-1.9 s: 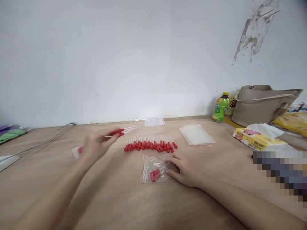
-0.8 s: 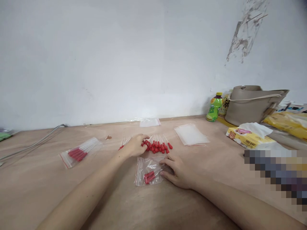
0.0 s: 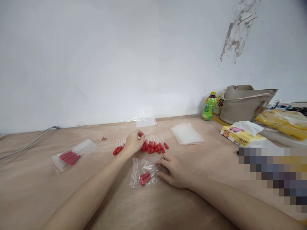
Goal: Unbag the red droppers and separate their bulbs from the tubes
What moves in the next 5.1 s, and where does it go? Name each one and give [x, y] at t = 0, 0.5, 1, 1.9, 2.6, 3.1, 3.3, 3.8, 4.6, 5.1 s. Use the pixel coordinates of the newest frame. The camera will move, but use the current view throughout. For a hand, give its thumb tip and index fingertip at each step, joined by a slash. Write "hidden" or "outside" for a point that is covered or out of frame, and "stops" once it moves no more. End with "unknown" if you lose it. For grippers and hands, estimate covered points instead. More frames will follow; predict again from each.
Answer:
clear zip bag: [145, 173] [145, 173] [145, 173] [147, 172] [149, 172] [146, 171] [145, 171] [145, 171] [146, 179] [153, 189]
bunch of red-bulb droppers: [148, 177] [148, 177] [148, 177] [148, 177] [147, 178] [93, 133] [113, 136] [122, 145] [117, 149] [117, 149]
left hand: [145, 135]/[144, 135] [142, 143]/[143, 144] [149, 140]/[146, 143] [137, 174]/[141, 172] [142, 183]/[145, 184] [90, 138]/[92, 132] [109, 141]/[113, 137] [119, 148]/[124, 141] [130, 189]/[141, 175] [127, 190]/[138, 173]
right hand: [159, 175]/[156, 166] [159, 175]/[156, 166] [159, 175]/[155, 166] [160, 174]/[157, 166] [160, 173]/[157, 166] [160, 173]/[158, 166] [160, 173]/[158, 167] [160, 173]/[158, 167] [160, 184]/[153, 170] [161, 170]/[163, 171]

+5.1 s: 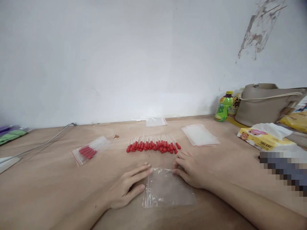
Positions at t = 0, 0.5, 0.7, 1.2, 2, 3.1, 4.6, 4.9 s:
clear zip bag: [168, 188] [197, 134] [196, 133] [198, 134] stops
clear zip bag: [92, 149] [92, 149] [92, 149] [93, 147] [124, 149] [155, 171] [168, 184] [168, 182]
bunch of red-bulb droppers: [89, 149] [89, 149] [89, 149] [99, 152] [116, 155] [148, 168] [160, 177] [161, 176]
bunch of red-bulb droppers: [92, 153] [92, 153] [92, 153] [101, 157] [115, 162] [148, 174] [161, 183] [161, 183]
left hand: [142, 186]/[152, 170] [133, 164]/[131, 158] [125, 159]/[122, 154] [95, 152]/[95, 155] [119, 157]/[119, 149] [165, 150]/[167, 138] [153, 167]/[149, 167] [152, 165]/[147, 163]
right hand: [174, 169]/[176, 171] [208, 133]/[211, 134] [196, 141]/[197, 139] [174, 177]/[170, 173] [175, 171]/[170, 163] [167, 150]/[168, 135] [155, 167]/[151, 165] [156, 166]/[151, 166]

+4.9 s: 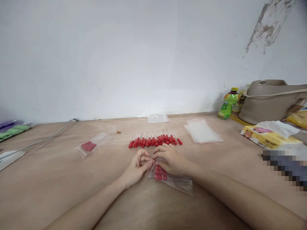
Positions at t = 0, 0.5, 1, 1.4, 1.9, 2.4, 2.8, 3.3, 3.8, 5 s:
clear zip bag: [170, 178] [170, 178] [170, 178] [170, 180] [167, 179] [165, 166] [165, 166] [164, 166] stops
bunch of red-bulb droppers: [163, 171] [163, 172] [163, 172] [162, 174] [162, 170] [162, 164] [160, 164] [157, 166] [124, 144] hidden
bunch of red-bulb droppers: [163, 178] [163, 178] [163, 178] [162, 180] [160, 177] [162, 171] stops
left hand: [155, 161]/[149, 158] [157, 169]/[150, 159] [150, 169]/[150, 158] [154, 167]/[150, 159] [148, 163]/[154, 163] [153, 167]/[161, 167] [157, 166]/[163, 163] [155, 166]/[164, 162] [119, 145]/[123, 139] [156, 168]/[160, 167]
right hand: [158, 162]/[153, 162] [159, 163]/[157, 164] [158, 163]/[156, 165] [157, 163]/[156, 164] [160, 159]/[157, 161] [173, 168]/[171, 163] [173, 168]/[166, 158] stops

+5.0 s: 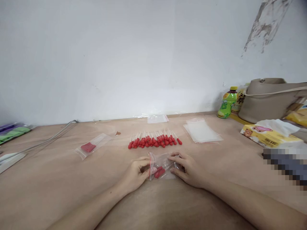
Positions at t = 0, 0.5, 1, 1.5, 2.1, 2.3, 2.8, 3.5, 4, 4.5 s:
clear zip bag: [162, 166] [162, 171] [161, 169] [160, 167] [160, 167] [160, 167] [160, 167] [161, 171] [162, 173] [197, 128]
bunch of red-bulb droppers: [161, 172] [161, 173] [159, 172] [117, 128] [134, 137] [134, 136] [135, 140] [132, 143] stops
left hand: [155, 169]/[160, 168] [159, 180]/[165, 172] [157, 175]/[162, 171] [116, 130]/[116, 125] [134, 139]/[135, 135] [135, 137]/[134, 135] [139, 137]/[138, 137] [151, 177]/[159, 162] [149, 182]/[156, 164] [142, 166]/[143, 151]
right hand: [173, 170]/[167, 159] [173, 169]/[170, 163] [172, 168]/[171, 163] [172, 169]/[171, 163] [173, 169]/[171, 163] [173, 169]/[171, 163] [173, 169]/[171, 164] [172, 173]/[164, 161] [174, 182]/[169, 171] [202, 132]/[204, 134]

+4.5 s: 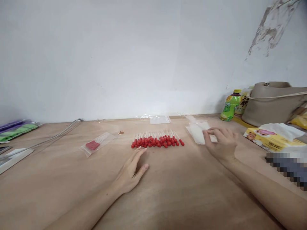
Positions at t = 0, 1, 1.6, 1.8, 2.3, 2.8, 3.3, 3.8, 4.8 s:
clear zip bag: [200, 130] [212, 136] stops
clear zip bag: [97, 143] [102, 141] [137, 144] [167, 171] [170, 175] [172, 178] [174, 186] [173, 182] [172, 181]
bunch of red-bulb droppers: [95, 146] [97, 147] [131, 143] [158, 164] [166, 177] [169, 180] [169, 185] [169, 182] [169, 180]
bunch of red-bulb droppers: [92, 143] [95, 144] [131, 138] [160, 158] [165, 166] [166, 168] hidden hidden hidden
left hand: [145, 165]/[146, 150] [100, 146]/[97, 144] [124, 149]/[122, 149] [153, 170]/[153, 172] [158, 176]/[153, 155] [161, 175]/[156, 156] [162, 180]/[158, 157] [161, 173]/[158, 156] [154, 170]/[160, 172]
right hand: [205, 134]/[207, 136] [178, 179]/[172, 170] [181, 160]/[176, 152] [182, 158]/[178, 151] [177, 186]/[166, 165] [171, 174]/[166, 167] [158, 171]/[158, 175] [162, 167]/[162, 172] [162, 165]/[160, 168]

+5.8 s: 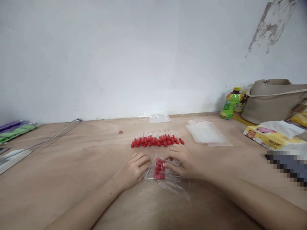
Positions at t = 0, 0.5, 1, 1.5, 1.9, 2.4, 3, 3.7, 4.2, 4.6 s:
clear zip bag: [168, 175] [164, 171] [167, 166] [167, 166] [167, 170] [167, 167] stops
bunch of red-bulb droppers: [163, 174] [163, 174] [164, 169] [162, 168] [163, 170] [152, 164] [149, 169] [142, 172] [121, 135] [161, 136]
left hand: [146, 167]/[153, 166] [154, 171]/[156, 170] [160, 174]/[162, 164] [157, 170]/[162, 168] [162, 174]/[166, 167] [150, 165]/[155, 164] [149, 171]/[151, 169] [141, 174]/[143, 174] [122, 139]/[122, 135] [158, 133]/[162, 134]
right hand: [166, 167]/[166, 164] [175, 181]/[173, 172] [177, 169]/[175, 166] [177, 170]/[174, 165] [177, 169]/[176, 166] [177, 171]/[175, 165] stops

